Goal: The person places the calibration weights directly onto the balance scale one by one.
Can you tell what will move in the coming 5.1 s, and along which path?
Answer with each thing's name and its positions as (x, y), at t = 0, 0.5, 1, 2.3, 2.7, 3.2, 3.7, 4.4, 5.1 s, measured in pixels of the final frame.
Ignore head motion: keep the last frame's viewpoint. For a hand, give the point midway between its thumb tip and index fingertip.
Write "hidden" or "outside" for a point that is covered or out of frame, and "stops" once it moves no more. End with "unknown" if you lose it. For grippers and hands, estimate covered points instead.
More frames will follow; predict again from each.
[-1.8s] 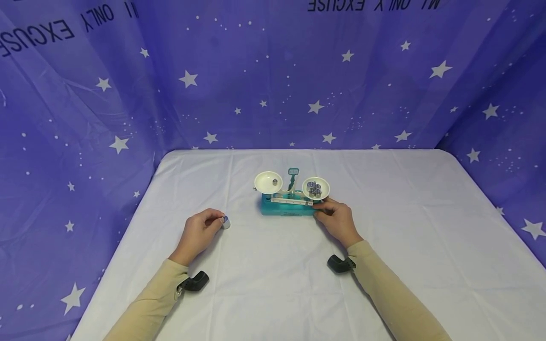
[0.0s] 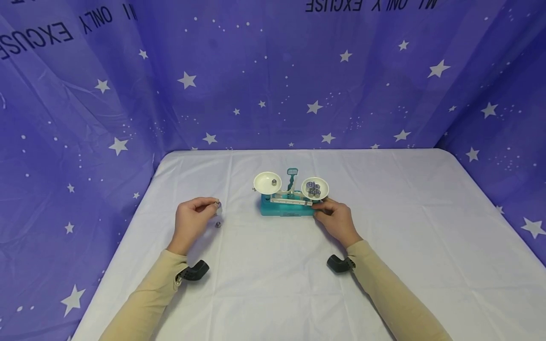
large silver calibration weight: (218, 208) (230, 196) (255, 183) (268, 182) stops
left hand: (215, 203) (229, 192) (255, 178) (268, 176) (270, 176) (271, 177) (262, 174) (216, 204) (213, 222)

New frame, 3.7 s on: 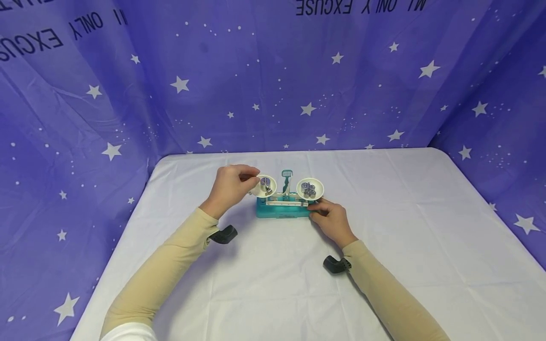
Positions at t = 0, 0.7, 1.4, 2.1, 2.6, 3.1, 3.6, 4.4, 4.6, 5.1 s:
small silver calibration weight: (213, 228) (213, 228) (213, 228) (213, 228) (215, 227) (217, 209) (228, 189) (255, 183) (257, 183) (259, 187)
left hand: (256, 176) (211, 208) (208, 225) (212, 226) (213, 225) (215, 207) (228, 187) (252, 180) (254, 181) (257, 185)

